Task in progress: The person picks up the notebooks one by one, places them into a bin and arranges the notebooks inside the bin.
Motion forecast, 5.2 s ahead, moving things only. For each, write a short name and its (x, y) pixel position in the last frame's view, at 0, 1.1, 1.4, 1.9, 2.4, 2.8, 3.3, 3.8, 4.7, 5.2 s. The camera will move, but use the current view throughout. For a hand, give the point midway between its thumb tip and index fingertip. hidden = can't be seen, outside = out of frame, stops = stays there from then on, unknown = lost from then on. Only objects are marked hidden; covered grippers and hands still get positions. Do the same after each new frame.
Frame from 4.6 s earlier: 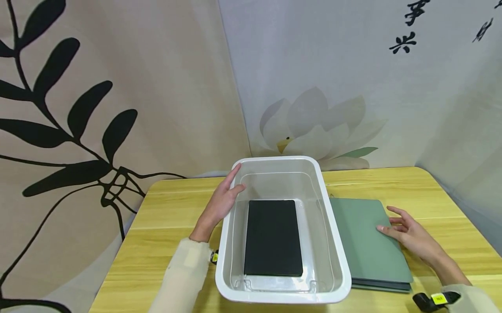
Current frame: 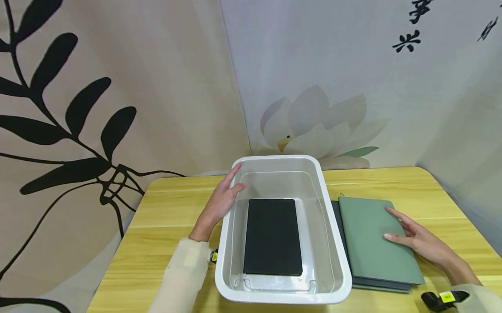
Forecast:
green notebook: (376, 238) (379, 238) (381, 238) (385, 238) (386, 235) (386, 234) (386, 233) (385, 232) (386, 230) (387, 228)
right hand: (381, 218) (384, 219) (385, 218) (387, 215) (387, 211) (386, 209) (387, 205) (384, 202) (385, 199) (386, 196)

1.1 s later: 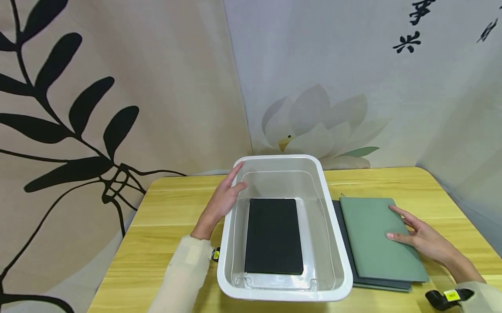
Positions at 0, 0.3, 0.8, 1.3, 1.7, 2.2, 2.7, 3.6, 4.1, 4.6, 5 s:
green notebook: (380, 237) (381, 238) (385, 237) (387, 235) (387, 233) (386, 232) (385, 231) (387, 229) (388, 227) (389, 224) (390, 221)
right hand: (384, 219) (385, 218) (387, 215) (387, 211) (387, 208) (387, 204) (384, 202) (385, 198) (386, 195) (388, 192) (391, 188)

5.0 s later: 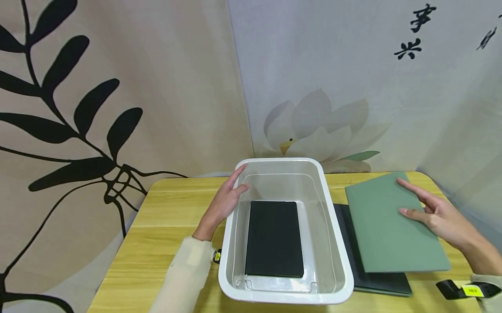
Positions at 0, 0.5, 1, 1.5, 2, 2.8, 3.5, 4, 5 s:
green notebook: (391, 224) (394, 219) (396, 215) (396, 213) (398, 209) (398, 200) (393, 192) (383, 186) (360, 184)
right hand: (392, 191) (398, 187) (400, 183) (403, 180) (405, 177) (407, 168) (403, 160) (394, 154) (367, 151)

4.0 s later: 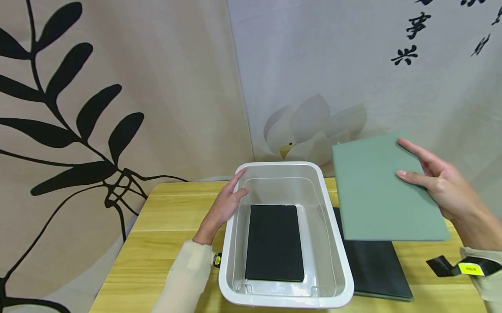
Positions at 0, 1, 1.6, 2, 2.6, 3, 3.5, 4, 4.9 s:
green notebook: (382, 189) (359, 187) (334, 193) (322, 196) (307, 194) (303, 193) (298, 195) (293, 196) (277, 203)
right hand: (392, 157) (365, 154) (339, 159) (325, 159) (310, 157) (306, 158) (301, 159) (295, 162) (280, 169)

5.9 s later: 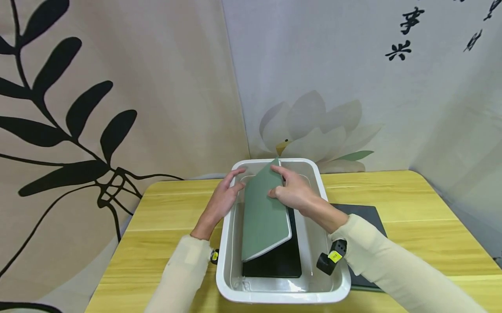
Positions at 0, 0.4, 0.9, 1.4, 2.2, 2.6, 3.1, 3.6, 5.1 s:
green notebook: (264, 210) (263, 214) (264, 217) (264, 220) (264, 223) (263, 226) stops
right hand: (265, 179) (263, 186) (263, 188) (264, 191) (263, 194) (262, 197) stops

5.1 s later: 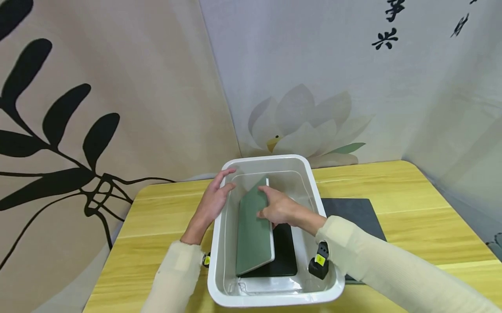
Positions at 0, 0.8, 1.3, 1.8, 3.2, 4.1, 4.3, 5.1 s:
green notebook: (255, 228) (257, 229) (258, 229) (261, 229) (263, 231) (265, 236) stops
right hand: (252, 200) (256, 202) (256, 202) (257, 202) (261, 206) (259, 202) (256, 201) (254, 199)

